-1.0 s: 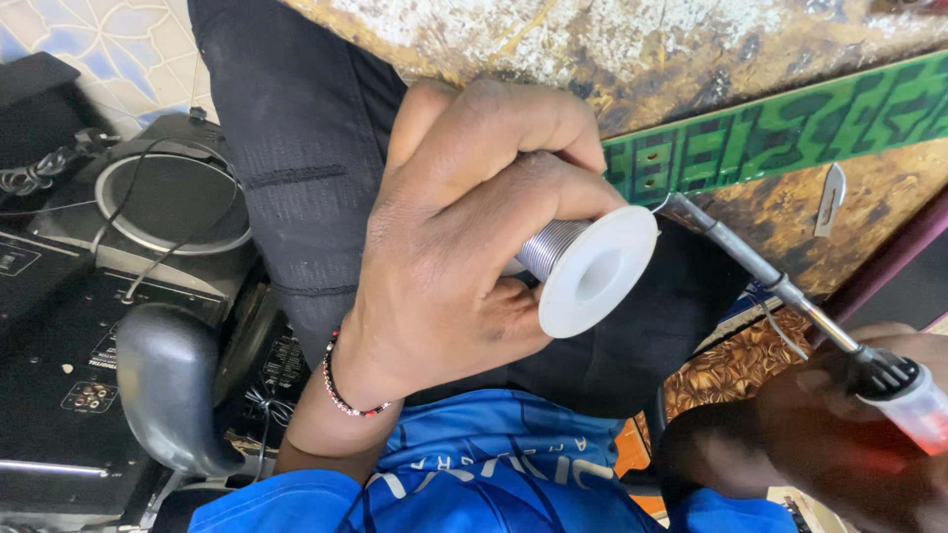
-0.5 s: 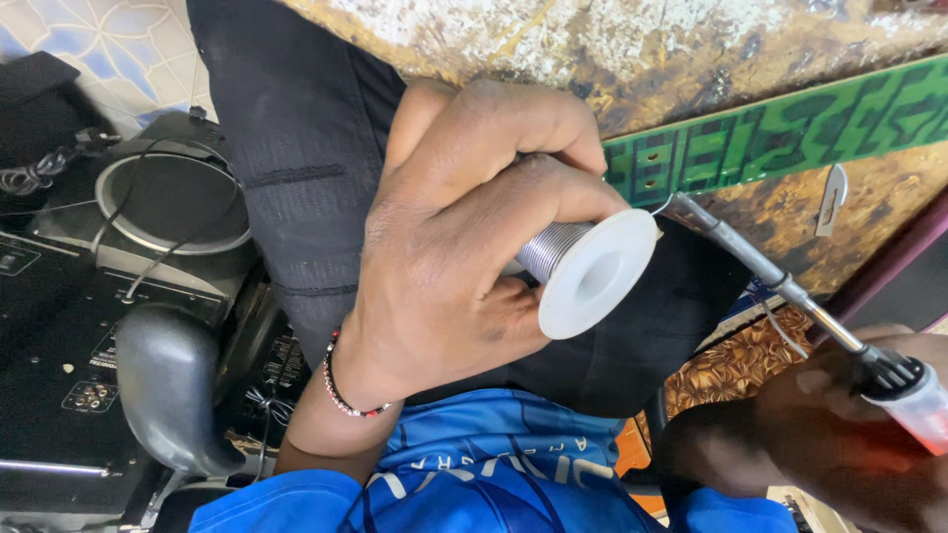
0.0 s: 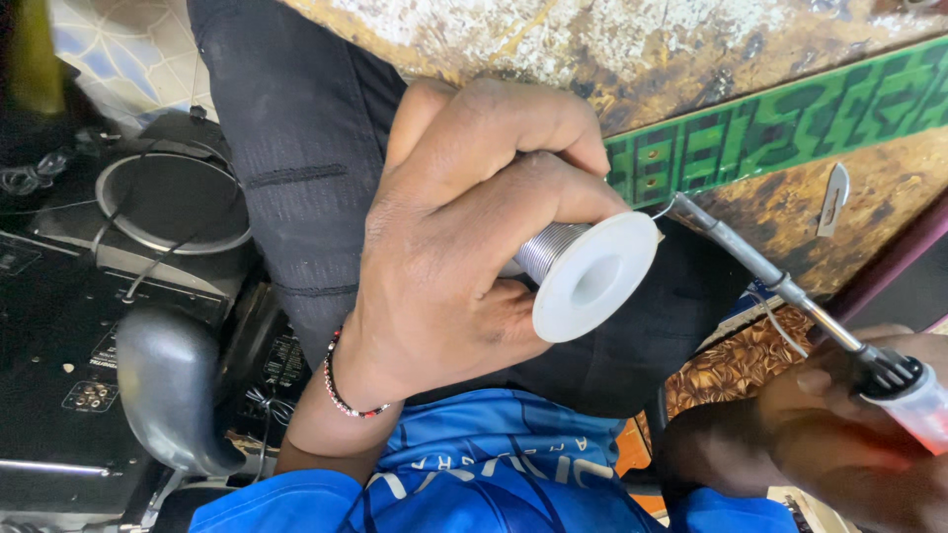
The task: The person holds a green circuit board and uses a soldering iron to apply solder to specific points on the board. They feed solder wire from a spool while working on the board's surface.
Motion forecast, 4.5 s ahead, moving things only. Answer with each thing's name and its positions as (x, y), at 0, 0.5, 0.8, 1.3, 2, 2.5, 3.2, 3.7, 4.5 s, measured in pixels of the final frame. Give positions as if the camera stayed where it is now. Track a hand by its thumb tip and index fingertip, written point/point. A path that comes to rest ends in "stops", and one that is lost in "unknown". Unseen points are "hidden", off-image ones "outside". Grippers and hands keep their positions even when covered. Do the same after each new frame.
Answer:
white spool of solder wire: (579, 271) (577, 271) (579, 270) (582, 268) (580, 269) (568, 282) (628, 113) stops
soldering iron: (880, 366) (879, 364) (881, 364) (883, 363) (883, 364) (911, 376) outside (934, 517) outside
short thin wire piece: hidden hidden hidden hidden hidden hidden (617, 466) (694, 505) (723, 507)
left hand: (642, 226)/(620, 225) (639, 228)/(617, 225) (642, 229)/(618, 224) (641, 216)/(618, 225) (643, 224)/(618, 226) (630, 240)/(618, 222) outside/(634, 323) outside/(753, 390) (697, 514)/(701, 506)
right hand: outside/(846, 426) (935, 485)/(845, 415) outside/(856, 407) outside/(871, 422) outside/(848, 403) (944, 497)/(895, 422) (908, 509)/(884, 487) (737, 501)/(764, 481) (778, 505)/outside

